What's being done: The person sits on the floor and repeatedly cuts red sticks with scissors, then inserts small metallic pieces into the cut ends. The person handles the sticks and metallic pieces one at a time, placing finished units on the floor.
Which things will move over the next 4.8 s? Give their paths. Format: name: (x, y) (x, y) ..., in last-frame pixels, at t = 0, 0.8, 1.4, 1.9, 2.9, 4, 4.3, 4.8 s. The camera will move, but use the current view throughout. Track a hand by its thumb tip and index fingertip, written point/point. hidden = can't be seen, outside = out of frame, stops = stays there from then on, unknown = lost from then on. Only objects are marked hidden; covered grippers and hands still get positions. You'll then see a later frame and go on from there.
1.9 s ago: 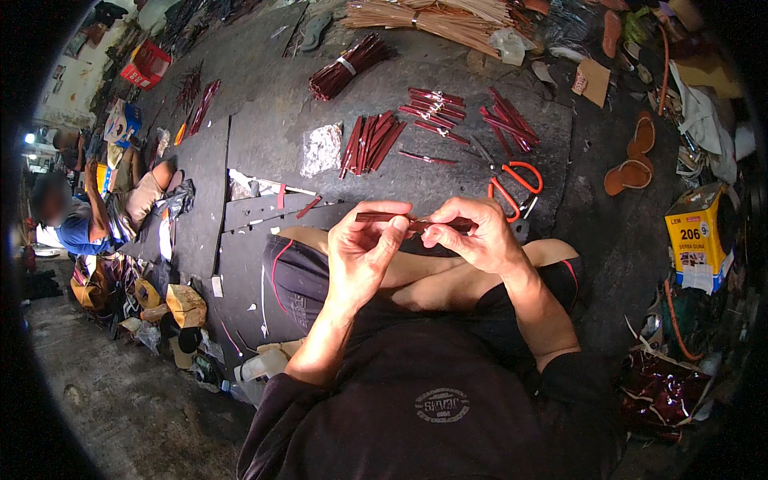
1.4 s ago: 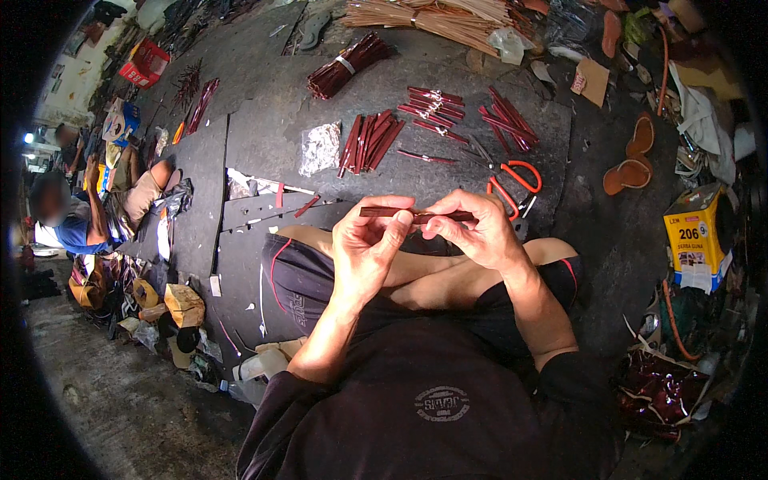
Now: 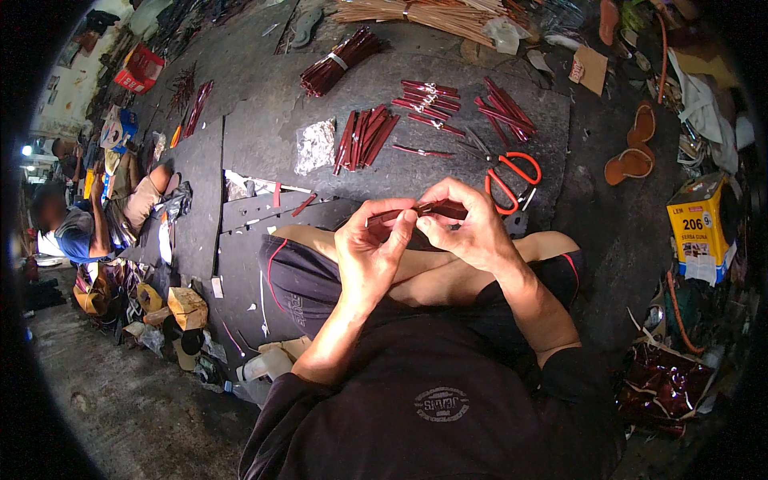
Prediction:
red strip with metal ornament: (419, 209) (413, 213) (409, 205) (402, 194) (405, 172) (401, 155) (384, 198) (397, 196)
left hand: (411, 217)/(409, 203) (408, 217)/(403, 199) (408, 208)/(400, 189) (386, 197)/(389, 183) (355, 197)/(366, 184) (362, 191)/(381, 178) (364, 191)/(369, 175) (390, 192)/(383, 180)
right hand: (421, 221)/(424, 207) (423, 221)/(421, 220) (416, 212)/(417, 209) (419, 204)/(415, 192) (458, 179)/(439, 174) (431, 188)/(417, 189) (422, 208)/(423, 205) (407, 206)/(410, 193)

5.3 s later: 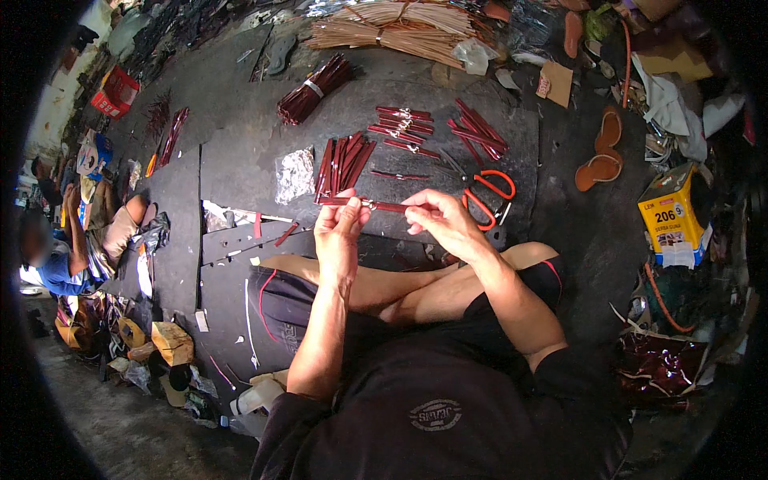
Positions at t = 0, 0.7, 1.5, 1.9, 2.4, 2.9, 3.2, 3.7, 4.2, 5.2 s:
red strip with metal ornament: (367, 204) (360, 145) (361, 170) (352, 164) (395, 95) (407, 101) stops
plain red strip: hidden hidden hidden hidden hidden hidden hidden hidden (485, 141) (411, 193)
left hand: (351, 199)/(352, 190) (350, 156)/(355, 147) (354, 168)/(359, 165) (344, 166)/(346, 164) (349, 168)/(353, 164) (362, 181)/(362, 177) (367, 176)/(364, 173) (351, 177)/(348, 173) (376, 176)/(370, 175) (378, 184)/(375, 176)
right hand: (410, 211)/(404, 208) (402, 138)/(398, 136) (420, 118)/(421, 116) (394, 137)/(394, 141) (419, 103)/(417, 99) (449, 122)/(454, 120) (487, 160)/(492, 160) (493, 146)/(497, 140) (495, 148)/(496, 142) (432, 197)/(434, 189)

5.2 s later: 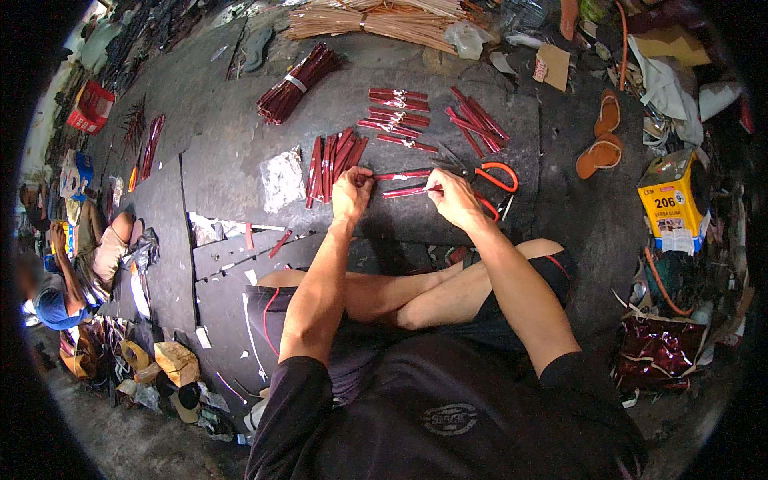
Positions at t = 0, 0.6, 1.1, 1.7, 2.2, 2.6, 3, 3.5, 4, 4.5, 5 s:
plain red strip: (409, 191) (401, 187) (395, 185) (400, 185) (401, 182) (402, 184) (398, 184) (401, 185) stops
left hand: (373, 181)/(369, 174) (379, 190)/(376, 188) (382, 183)/(378, 181) (365, 187)/(362, 183) (374, 180)/(367, 175) (374, 182)/(367, 177) (369, 183)/(367, 176) (391, 209)/(381, 180) (400, 213)/(382, 180) (396, 210)/(382, 179) (391, 212)/(380, 180)
right hand: (431, 193)/(433, 185) (424, 184)/(424, 184) (405, 191)/(408, 187) (429, 183)/(430, 181) (429, 178)/(436, 172) (435, 176)/(431, 174) (426, 179)/(431, 185) (429, 182)/(430, 177) (429, 184)/(428, 175) (429, 182)/(427, 180) (467, 176)/(473, 162)

